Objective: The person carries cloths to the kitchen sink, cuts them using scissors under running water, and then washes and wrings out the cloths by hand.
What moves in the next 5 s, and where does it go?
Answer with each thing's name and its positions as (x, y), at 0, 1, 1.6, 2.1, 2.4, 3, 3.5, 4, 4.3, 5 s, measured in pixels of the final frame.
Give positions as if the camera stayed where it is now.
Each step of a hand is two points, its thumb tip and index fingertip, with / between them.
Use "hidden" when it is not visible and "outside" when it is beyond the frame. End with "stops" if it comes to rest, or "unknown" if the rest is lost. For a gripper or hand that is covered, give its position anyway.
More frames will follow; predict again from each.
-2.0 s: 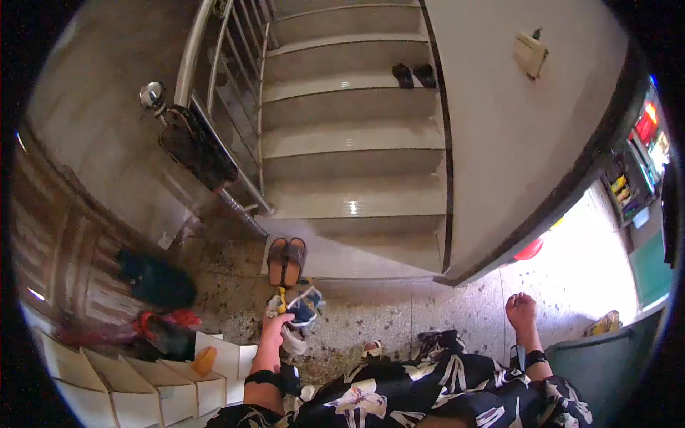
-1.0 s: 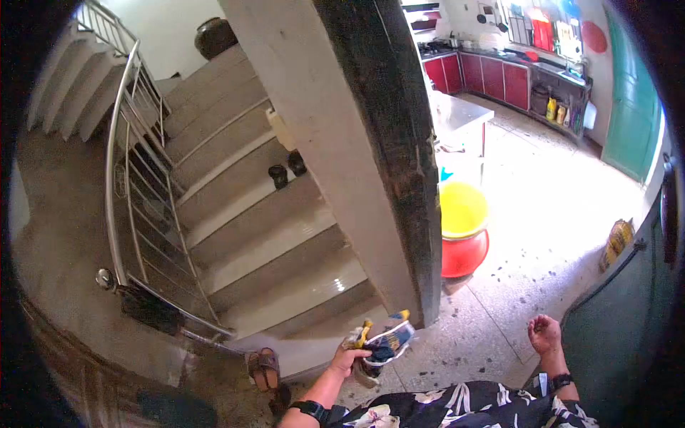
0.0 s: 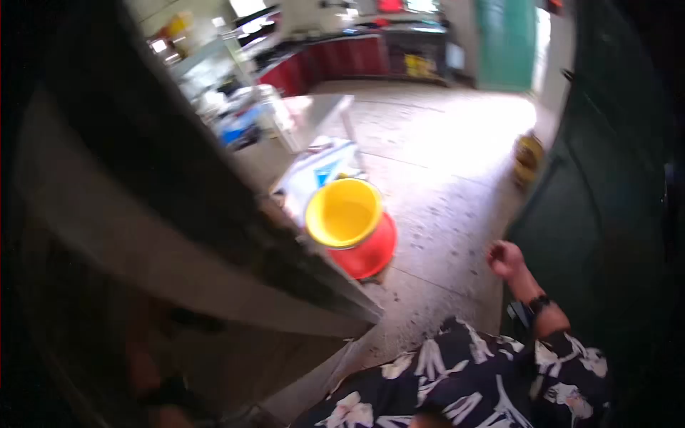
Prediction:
bundle of patterned cloths: (291, 312) (419, 251) (427, 116) (417, 87) (444, 62) (467, 33) (507, 24) (539, 9) (547, 16) (554, 23)
handful of small brown scraps: hidden (500, 123) (521, 102) (515, 70) (519, 51) (523, 26) (550, 33) (575, 22) (580, 9) hidden
left hand: (251, 323)/(228, 296) (413, 254)/(400, 245) (420, 113)/(417, 110) (418, 85)/(418, 89) (444, 59)/(442, 63) (466, 30)/(466, 33) (505, 21)/(506, 24) (536, 6)/(539, 10) (545, 15)/(549, 18) (553, 20)/(554, 23)
right hand: (496, 242)/(496, 246) (503, 119)/(498, 116) (523, 99)/(520, 97) (517, 68)/(515, 67) (519, 53)/(520, 55) (527, 25)/(524, 24) (552, 34)/(551, 33) (576, 21)/(576, 21) (581, 8)/(581, 8) (584, 31)/(585, 33)

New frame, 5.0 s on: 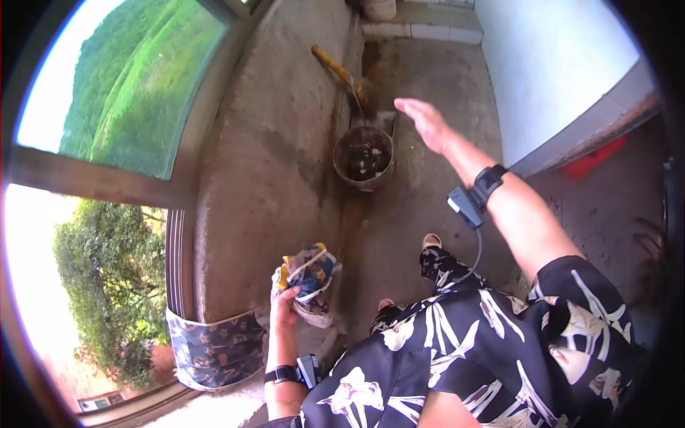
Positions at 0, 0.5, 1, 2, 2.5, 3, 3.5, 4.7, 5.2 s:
bundle of patterned cloths: (309, 280) (331, 172) (428, 335) outside outside outside outside outside outside
left hand: (298, 288)/(292, 268) (340, 177)/(332, 160) (477, 140)/(487, 132) outside outside outside outside outside outside
right hand: (404, 102)/(394, 97) (440, 32)/(429, 21) (538, 217)/(561, 185) unknown

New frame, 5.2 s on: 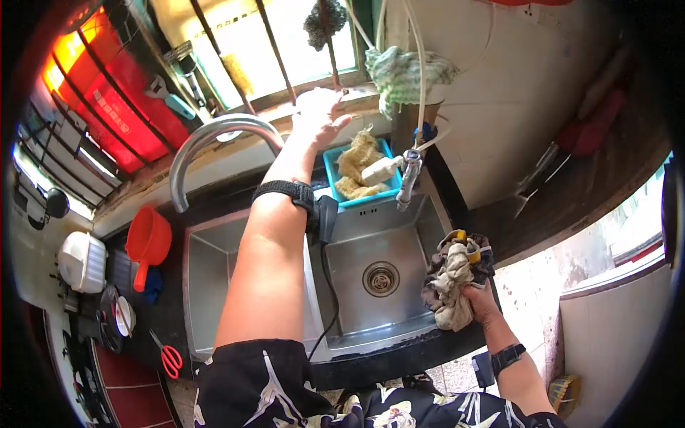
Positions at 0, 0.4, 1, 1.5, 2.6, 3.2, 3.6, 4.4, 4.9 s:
bundle of patterned cloths: (457, 277) (458, 276) (446, 281) (299, 309) (245, 324) stops
round metal sink stopper: (319, 98) (330, 105) (268, 299) (274, 296) hidden hidden hidden hidden hidden
left hand: (344, 120)/(338, 94) (330, 126)/(340, 115) (265, 306)/(268, 301) (265, 317)/(280, 305) (199, 272)/(199, 265) (216, 259)/(232, 249) (238, 262)/(251, 261) (219, 257)/(219, 254) (244, 279)/(244, 267)
right hand: (458, 286)/(458, 269) (468, 285)/(462, 269) (473, 283)/(460, 275) (322, 323)/(324, 301) (229, 241)/(230, 218) (230, 253)/(237, 252) (241, 255)/(244, 252) (229, 316)/(231, 333) (221, 336)/(223, 342)

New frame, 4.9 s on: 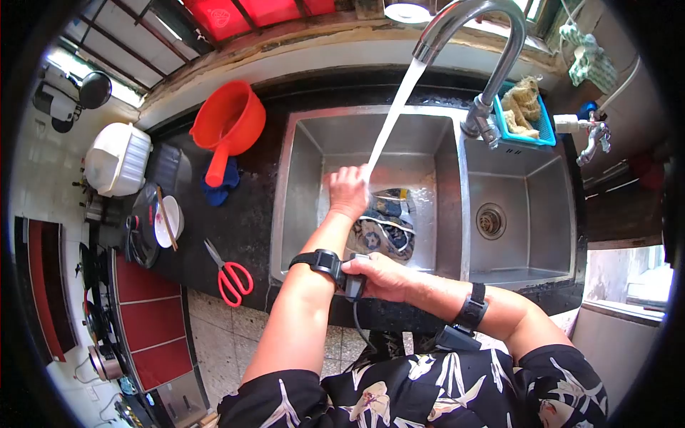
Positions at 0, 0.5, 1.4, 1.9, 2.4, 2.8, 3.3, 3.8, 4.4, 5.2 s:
bundle of patterned cloths: (382, 228) (352, 246) (380, 197) (373, 203) (365, 209) (358, 214) (372, 219) (362, 224) (349, 231) (356, 228)
left hand: (359, 185)/(362, 169) (332, 253)/(334, 239) (278, 410)/(277, 406) (312, 423)/(313, 420) outside/(311, 427) outside/(310, 426) (317, 424)/(313, 420) (262, 407)/(258, 401) (294, 260)/(297, 277) (343, 158)/(370, 151)
right hand: (343, 262)/(340, 270) (378, 232)/(364, 202) (382, 136)/(373, 135) (375, 139)/(367, 139) (375, 142)/(366, 144) (373, 139)/(364, 141) (380, 134)/(371, 133) (383, 88)/(381, 80) (385, 126)/(375, 126) (355, 150)/(357, 157)

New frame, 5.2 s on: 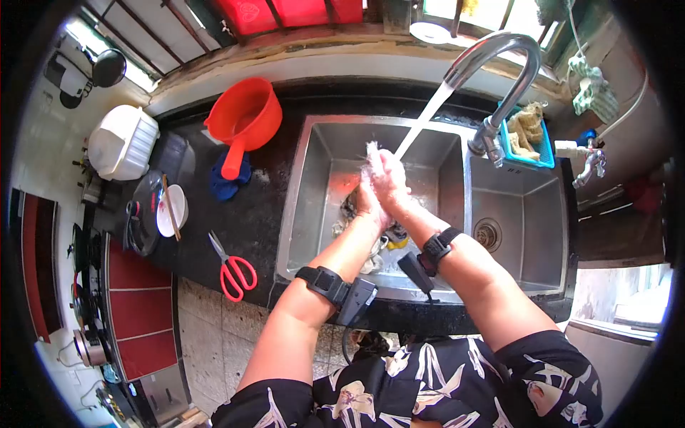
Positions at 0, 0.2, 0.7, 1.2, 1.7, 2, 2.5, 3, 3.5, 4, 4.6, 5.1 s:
bundle of patterned cloths: (369, 233) (369, 233) (362, 223) (376, 214) stops
red-handled scissors: (232, 267) (232, 267) (232, 267) (232, 267) (241, 266) (357, 234) (380, 211) (390, 218) (350, 238) (339, 241) (324, 253) (346, 233)
left hand: (360, 163)/(387, 159) (364, 183)/(377, 185) (300, 253)/(305, 246) (308, 263)/(310, 255) (257, 276)/(234, 265) (357, 244)/(369, 227) (375, 215)/(405, 203) (394, 224)/(378, 202) (351, 252)/(345, 214) (325, 263)/(364, 235) (306, 278)/(355, 248) (331, 254)/(372, 231)
right hand: (373, 156)/(373, 164) (375, 189)/(377, 183) (370, 223)/(371, 221) (403, 198)/(403, 176) (394, 166)/(393, 172) (381, 178)/(375, 193) (383, 183)/(380, 190) (382, 187)/(383, 195) (391, 181)/(388, 187) (373, 196)/(369, 192) (376, 200)/(373, 201) (386, 186)/(383, 189)

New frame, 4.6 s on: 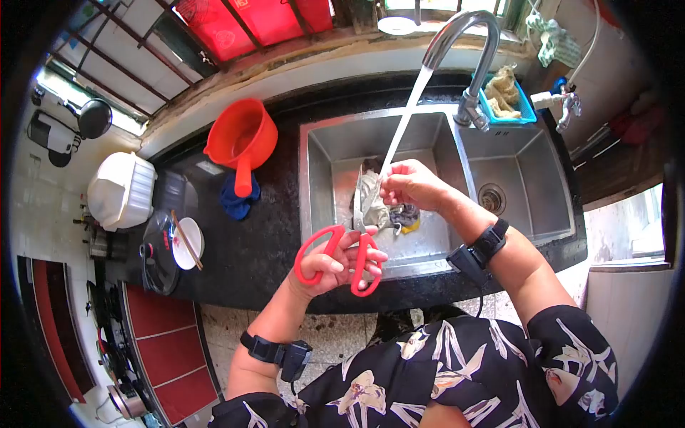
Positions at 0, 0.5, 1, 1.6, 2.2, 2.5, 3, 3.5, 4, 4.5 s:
red-handled scissors: (349, 242) (364, 219) (373, 202) (382, 195) (383, 201) (362, 209) (348, 227) (351, 229) (354, 229) (363, 225)
left hand: (337, 269)/(375, 232) (355, 241)/(386, 213) (366, 215)/(394, 197) (378, 207)/(403, 189) (379, 218)/(401, 193) (365, 237)/(384, 202) (357, 266)/(369, 214) (360, 271)/(368, 213) (362, 270)/(374, 214) (369, 263)/(380, 213)
right hand: (383, 184)/(380, 186) (389, 171)/(386, 174) (389, 167)/(387, 168) (389, 162)/(386, 164) (390, 168)/(384, 169) (371, 171)/(371, 176) (355, 170)/(355, 181) (355, 177)/(356, 185) (358, 179)/(360, 186) (369, 177)/(372, 185)

